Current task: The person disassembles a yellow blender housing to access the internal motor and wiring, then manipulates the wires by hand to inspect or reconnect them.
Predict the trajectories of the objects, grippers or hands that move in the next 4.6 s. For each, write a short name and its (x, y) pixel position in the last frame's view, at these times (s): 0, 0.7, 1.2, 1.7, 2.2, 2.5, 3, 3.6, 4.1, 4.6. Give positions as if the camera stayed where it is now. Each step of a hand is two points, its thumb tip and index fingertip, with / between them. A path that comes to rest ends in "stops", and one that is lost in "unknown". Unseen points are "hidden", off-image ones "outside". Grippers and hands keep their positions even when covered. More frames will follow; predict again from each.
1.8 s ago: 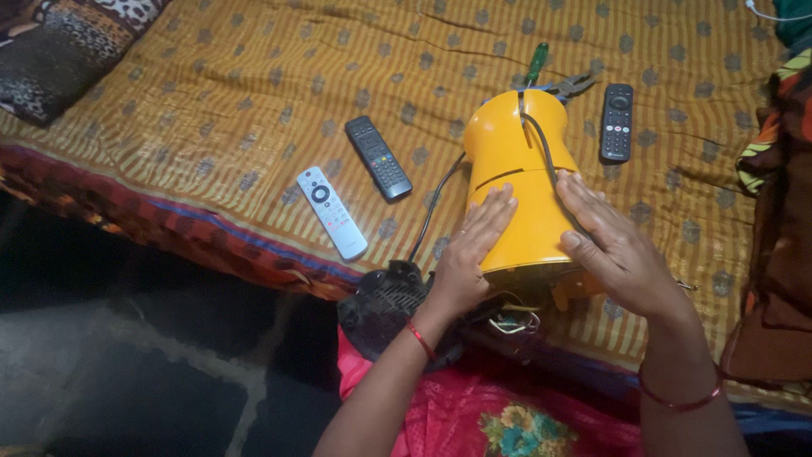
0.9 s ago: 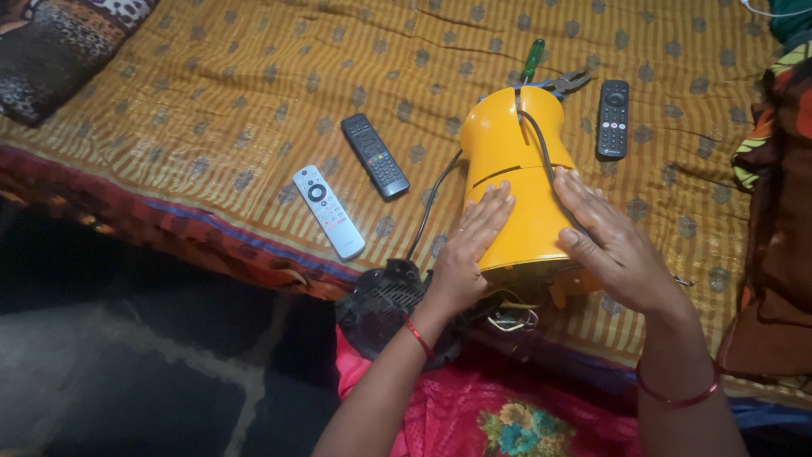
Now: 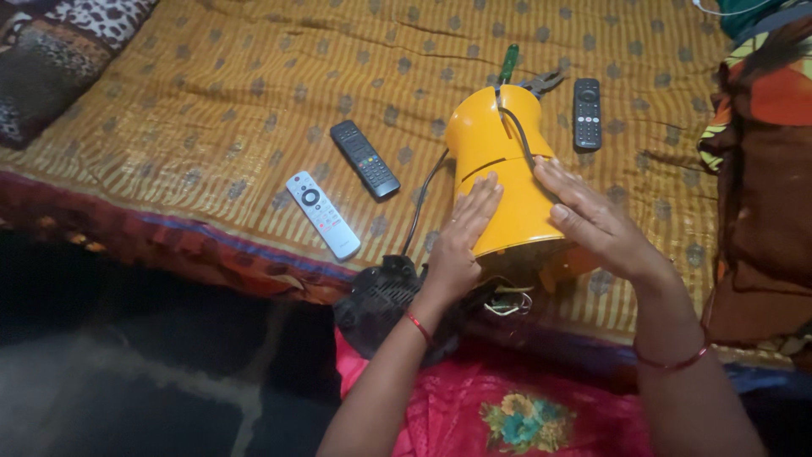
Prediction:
yellow blender housing: (510, 185) (515, 186) (518, 182) (512, 179) (513, 179) (520, 178) (520, 180) (522, 175) (527, 177) (559, 192)
black power cord: (515, 121) (515, 121) (505, 104) (495, 114) (474, 78) (463, 161) stops
left hand: (505, 240)/(500, 185) (502, 245)/(499, 185) (496, 240)/(502, 186) (487, 236)/(500, 183) (495, 239)/(498, 184) (503, 239)/(494, 184) (495, 242)/(484, 186) (455, 270)/(448, 234) (452, 262)/(447, 227) (447, 232)/(436, 249)
right hand: (556, 214)/(540, 174) (540, 195)/(526, 157) (511, 120)/(510, 112) (508, 112)/(499, 92) (477, 96)/(474, 86) (579, 186)/(554, 155) (578, 265)/(577, 244) (585, 257)/(577, 234) (595, 244)/(585, 232) (647, 237)/(638, 247)

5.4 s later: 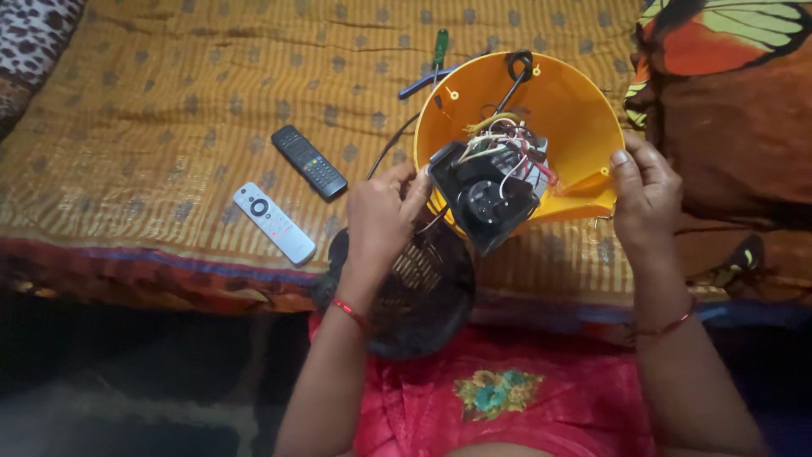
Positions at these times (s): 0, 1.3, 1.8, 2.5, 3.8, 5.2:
yellow blender housing: (520, 140) (517, 147) (500, 113) (500, 174) (473, 200) (565, 171)
black vented base plate: (409, 286) (427, 373) (618, 271) (520, 106) (497, 108) (408, 163)
left hand: (429, 173)/(419, 184) (428, 163)/(423, 184) (425, 165)/(424, 192) (427, 162)/(425, 151) (457, 278)/(450, 261) (353, 259)/(364, 197)
right hand: (619, 152)/(610, 138) (503, 368)/(504, 355) (734, 282)/(707, 250) (616, 135)/(636, 135) (597, 163)/(603, 156) (588, 262)/(601, 214)

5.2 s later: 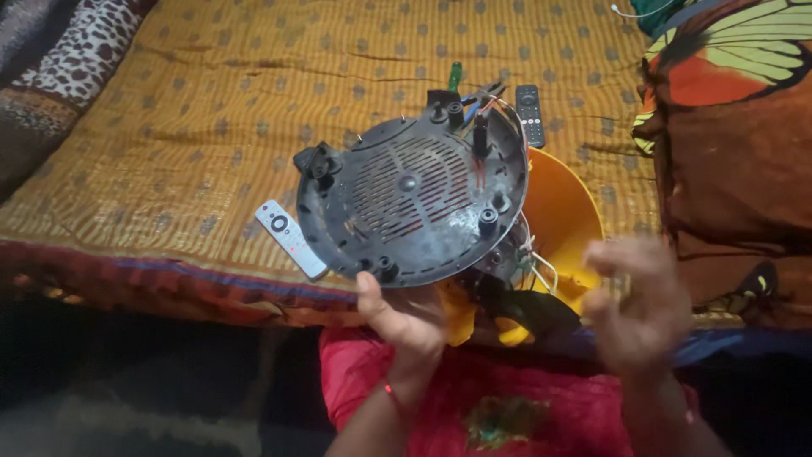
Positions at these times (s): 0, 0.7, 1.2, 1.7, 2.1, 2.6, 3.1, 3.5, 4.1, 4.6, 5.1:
black vented base plate: (412, 190) (413, 188) (401, 262) (412, 196) (413, 187) (405, 187) (404, 189) (411, 196) (407, 193) (402, 192) (385, 197)
black switch panel with yellow knob: (523, 315) (666, 291) (651, 196) (701, 211) (650, 229) (626, 256) stops
short thin wire piece: hidden hidden hidden hidden hidden hidden (581, 207) (624, 191) (643, 177) (644, 187) (628, 194)
left hand: (360, 277)/(372, 218) (349, 282)/(363, 221) (332, 373)/(364, 311) (374, 292)/(398, 237) (357, 277)/(378, 219) (349, 281)/(370, 219) (348, 287)/(379, 221) (363, 292)/(389, 229) (354, 295)/(391, 221) (360, 289)/(379, 221) (356, 286)/(370, 227)
right hand: (578, 285)/(591, 240) (706, 267)/(694, 223) (660, 170)/(649, 141) (708, 170)/(706, 150) (677, 194)/(663, 176) (659, 183)/(627, 173) (590, 214)/(592, 193) (632, 195)/(646, 186) (656, 177)/(663, 179) (648, 194)/(652, 182) (640, 194)/(642, 191)

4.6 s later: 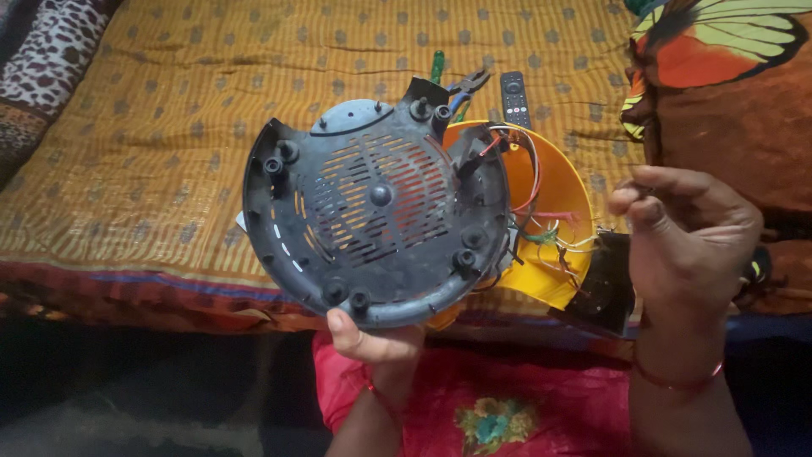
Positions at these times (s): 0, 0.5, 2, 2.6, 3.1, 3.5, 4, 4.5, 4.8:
black vented base plate: (379, 203) (361, 210) (369, 217) stops
short thin wire piece: (634, 190) (617, 198) (465, 278) (480, 287) (474, 289) (478, 293) (478, 310) stops
left hand: (336, 312)/(359, 233) (334, 306)/(350, 238) (452, 286)/(459, 281) (466, 285)/(451, 284) (470, 286)/(453, 285) (471, 291)/(456, 287) (476, 302)/(461, 298) (481, 315)/(464, 303) (482, 318)/(465, 306)
right hand: (638, 198)/(643, 184) (631, 198)/(632, 195) (476, 300)/(476, 269) (527, 294)/(541, 286) (513, 290)/(481, 276) (524, 312)/(499, 294) (489, 307)/(502, 299) (497, 321)/(493, 308) (497, 321)/(493, 308)

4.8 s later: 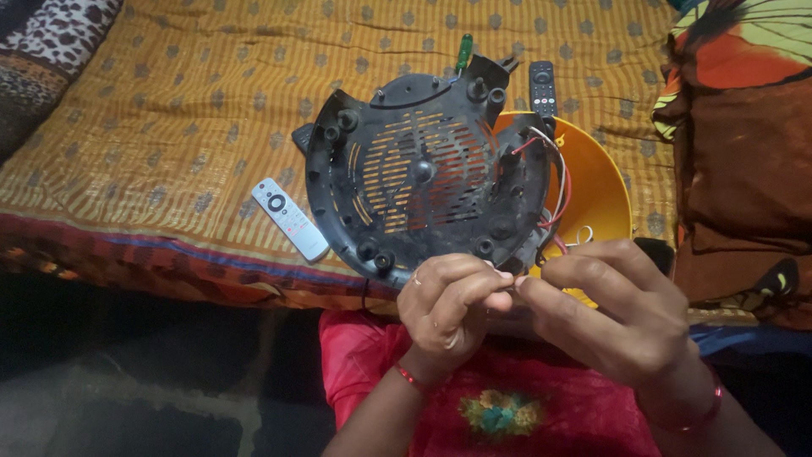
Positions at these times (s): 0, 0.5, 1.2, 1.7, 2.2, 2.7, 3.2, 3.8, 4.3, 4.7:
left hand: (519, 291)/(501, 278) (513, 284)/(500, 277) (510, 282)/(499, 279) (516, 282)/(503, 276) (505, 274)/(501, 270) (511, 280)/(506, 277) (513, 280)/(508, 278) (497, 281)/(511, 277) (498, 280)/(504, 285) (504, 280)/(505, 283)
right hand: (533, 296)/(534, 280) (529, 290)/(528, 272) (522, 293)/(525, 275) (522, 290)/(528, 275) (529, 283)/(541, 269) (541, 289)/(564, 271) (532, 293)/(566, 274) (529, 293)/(575, 285) (530, 299)/(573, 291) (550, 278)/(574, 293)

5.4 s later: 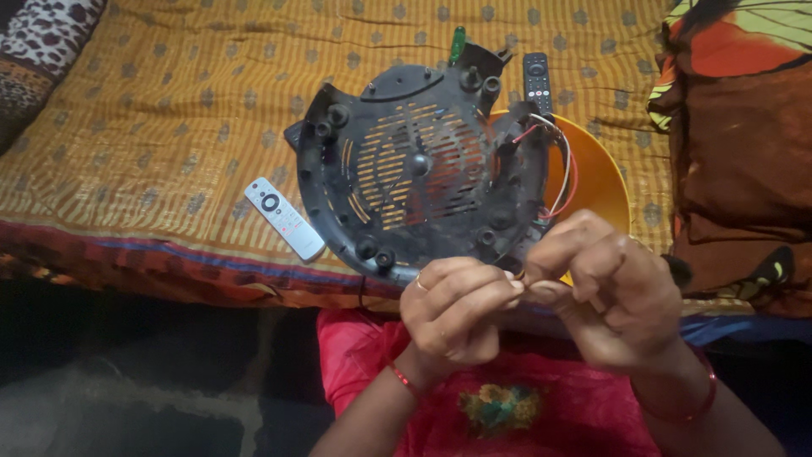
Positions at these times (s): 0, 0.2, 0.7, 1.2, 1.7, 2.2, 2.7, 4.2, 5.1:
short thin wire piece: (525, 287) (526, 287) (525, 291) (523, 293) (528, 291) (529, 289) (527, 285) (523, 291) (495, 279)
left hand: (489, 291)/(510, 282) (499, 289)/(516, 284) (502, 285)/(505, 291) (510, 286)/(498, 287) (510, 287)/(498, 288) (511, 287)/(498, 287) (509, 284)/(497, 283) (504, 288)/(490, 284) (480, 272)/(469, 267)
right hand: (531, 284)/(587, 287) (530, 287)/(591, 291) (535, 290)/(591, 293) (543, 290)/(595, 297) (558, 263)/(568, 272) (558, 259)/(579, 258) (585, 254)/(604, 258) (565, 302)/(590, 293) (607, 308)/(630, 322)

